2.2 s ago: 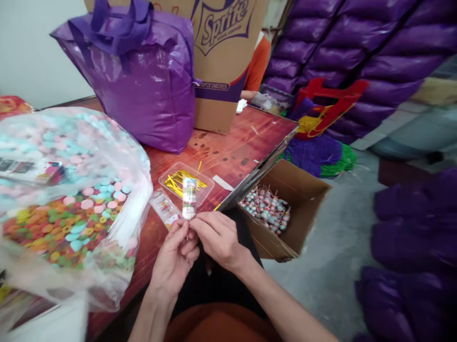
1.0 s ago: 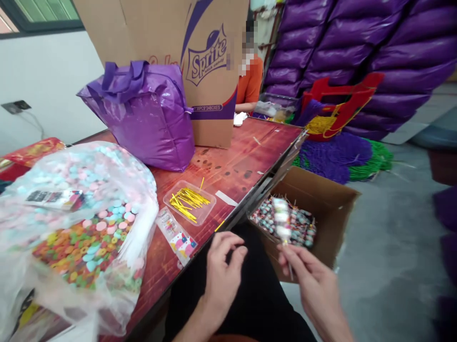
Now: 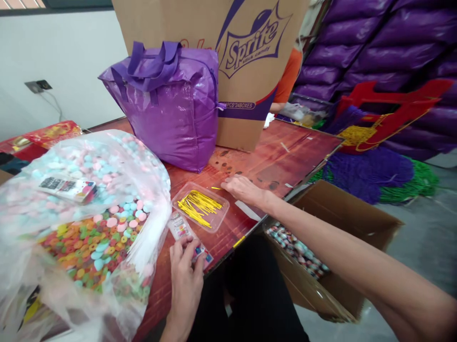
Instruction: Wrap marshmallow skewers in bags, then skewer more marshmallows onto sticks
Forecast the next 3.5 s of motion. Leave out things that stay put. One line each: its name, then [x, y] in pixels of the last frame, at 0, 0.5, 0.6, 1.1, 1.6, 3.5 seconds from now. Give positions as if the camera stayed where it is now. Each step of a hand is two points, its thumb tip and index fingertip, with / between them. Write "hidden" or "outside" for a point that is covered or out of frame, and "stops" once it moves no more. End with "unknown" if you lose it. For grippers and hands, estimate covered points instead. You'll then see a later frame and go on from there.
yellow twist tie: [216, 187] [222, 178] [217, 191] hidden hidden hidden
clear tray of yellow twist ties: [201, 206] [201, 206] [201, 206] [200, 205] [278, 221] [257, 293]
stack of printed clear wrapper bags: [189, 239] [187, 240] [188, 239] [187, 240] [189, 239] [283, 322]
left hand: [198, 251]/[201, 241] [199, 251]/[201, 241] [199, 251]/[200, 240] [202, 249]/[205, 242] [204, 250]/[202, 246] [270, 322]/[252, 271]
right hand: [230, 188]/[225, 191] [231, 184]/[223, 180] [221, 191]/[216, 192] [222, 200]/[222, 202] [328, 241]/[323, 251] outside

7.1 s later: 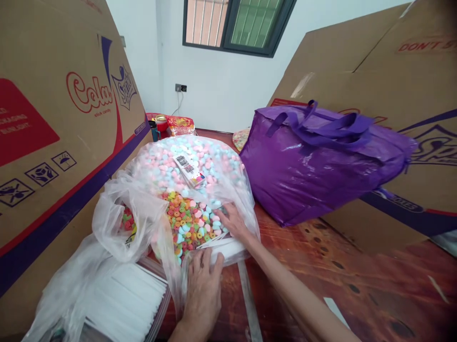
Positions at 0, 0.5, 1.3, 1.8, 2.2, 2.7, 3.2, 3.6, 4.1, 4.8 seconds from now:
white skewer stick: hidden hidden hidden hidden hidden [228, 233] [272, 286] [259, 288] [249, 293] [243, 301]
pink marshmallow: hidden hidden hidden hidden hidden hidden hidden [233, 258] [234, 275] [219, 273]
left hand: [212, 274]/[221, 255] [212, 273]/[220, 254] [217, 282]/[228, 268] [210, 270]/[218, 262] [212, 232]/[214, 227] [206, 224]/[204, 217] [216, 255]/[214, 245] [233, 268]/[241, 269] [237, 280]/[230, 267] [225, 275]/[219, 268]

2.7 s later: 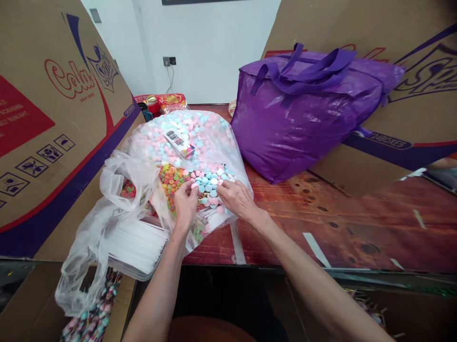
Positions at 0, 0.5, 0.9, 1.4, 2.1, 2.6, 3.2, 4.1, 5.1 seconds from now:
white skewer stick: [218, 193] [248, 221] [242, 227] [233, 232] [227, 236] [220, 238] [219, 241] [207, 211] [219, 213]
pink marshmallow: hidden hidden [222, 210] [217, 217] [208, 220] [210, 219] [210, 227] [202, 203] [216, 205]
left hand: [197, 187]/[196, 183] [207, 209]/[205, 202] [222, 217]/[229, 218] [218, 219]/[216, 214] [212, 220]/[208, 217] [213, 222]/[211, 213] [211, 229]/[214, 222] [205, 237]/[213, 237] [203, 206]/[206, 205]
right hand: [220, 191]/[218, 197] [251, 211]/[244, 211] [245, 237]/[242, 231] [237, 240]/[229, 235] [230, 242]/[230, 254] [227, 250]/[219, 245] [224, 250]/[216, 250] [211, 211]/[206, 215] [221, 215]/[217, 221]

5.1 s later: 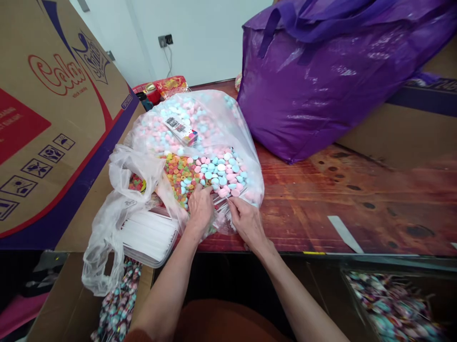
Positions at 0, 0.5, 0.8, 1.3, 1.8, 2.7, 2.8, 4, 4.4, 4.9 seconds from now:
crumpled translucent plastic bag: [121, 190] [121, 190] [121, 190] [121, 190] [133, 180] [128, 183] [128, 184] [129, 190] [117, 196] [125, 188]
white skewer stick: [228, 200] [228, 201] [227, 200] [228, 201] [228, 200] [228, 201] [228, 202] [191, 197] [129, 178] [161, 165]
pink marshmallow: [224, 192] [224, 193] [223, 192] [223, 193] [223, 192] [223, 193] [223, 192] [187, 183] [118, 172] [151, 154]
left hand: [211, 194]/[215, 193] [215, 207]/[220, 207] [218, 205]/[223, 205] [144, 201]/[149, 204] [139, 180]/[140, 181] [136, 183]/[139, 183] unknown
right hand: [230, 202]/[226, 208] [230, 203]/[225, 206] [229, 203]/[225, 206] [228, 203]/[225, 204] [228, 203]/[225, 205] [228, 203]/[226, 206] [228, 203]/[226, 207] [166, 207]/[169, 208] [130, 185]/[124, 185] [152, 172]/[147, 174]

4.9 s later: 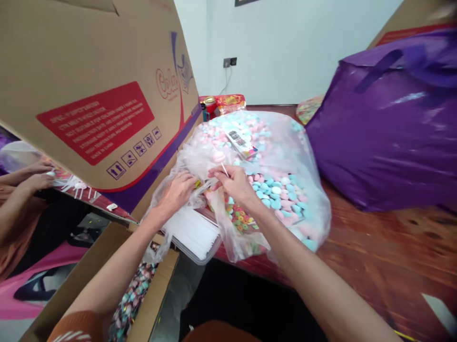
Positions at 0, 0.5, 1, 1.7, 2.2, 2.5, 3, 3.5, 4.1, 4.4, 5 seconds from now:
white skewer stick: [225, 170] [277, 231] [281, 236] [279, 234] [287, 245] [281, 246] [278, 245] [282, 249] [322, 262] [318, 262] [313, 262]
pink marshmallow: [219, 158] [272, 218] [276, 223] [275, 223] [281, 234] [275, 239] [271, 238] [275, 242] [316, 253] [312, 253] [308, 253]
yellow-green gummy ring: hidden hidden hidden hidden [261, 216] [261, 219] [258, 223] [269, 234] [310, 244] [307, 244] [303, 245]
left hand: [192, 184]/[199, 179] [190, 180]/[193, 164] [248, 226]/[248, 228] [254, 222]/[256, 225] [267, 222]/[261, 214] [265, 223]/[264, 216] [258, 219]/[259, 213] [275, 230]/[261, 217] [277, 219]/[290, 219] [277, 214]/[278, 216] [278, 225]/[283, 220]
right hand: [216, 174]/[208, 174] [265, 229]/[259, 230] [271, 236]/[264, 235] [274, 237]/[267, 237] [292, 249]/[280, 245] [288, 253]/[276, 247] [284, 251]/[272, 247] [288, 253]/[278, 257] [321, 261]/[313, 272] [317, 261]/[309, 270] [314, 263]/[305, 271]

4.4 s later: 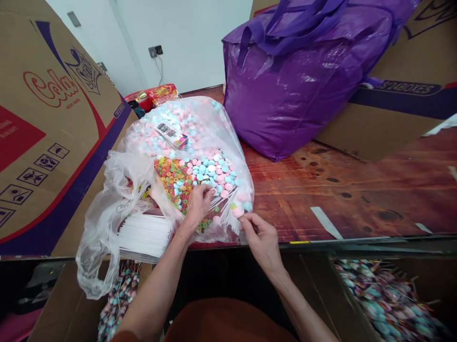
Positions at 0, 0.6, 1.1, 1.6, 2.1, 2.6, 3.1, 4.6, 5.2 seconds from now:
white skewer stick: [243, 218] [240, 219] [231, 222] [224, 222] [219, 225] [222, 219] [227, 220] [227, 223] [222, 223]
pink marshmallow: [239, 212] [236, 213] [227, 216] [220, 218] [215, 220] [217, 214] [223, 214] [222, 219] [217, 218]
yellow-green gummy ring: [234, 206] [231, 208] [222, 212] [215, 214] [210, 216] [214, 210] [219, 210] [217, 216] [215, 214]
pale pink and blue marshmallow: hidden [210, 190] [208, 199] [203, 201] [205, 206] [210, 206] [216, 206] [213, 212] [212, 210]
left hand: [213, 190]/[215, 192] [216, 199]/[220, 193] [212, 200]/[209, 193] [204, 201]/[204, 194] [203, 209]/[205, 201] [203, 205]/[208, 198] [198, 197]/[200, 193] [209, 209]/[208, 208] [214, 205]/[217, 207]
right hand: [241, 217]/[240, 227] [239, 219]/[238, 229] [231, 223]/[227, 226] [225, 225]/[222, 228] [220, 226]/[218, 235] [221, 218]/[222, 228] [226, 219]/[228, 231] [228, 224]/[224, 229] [221, 224]/[221, 235]

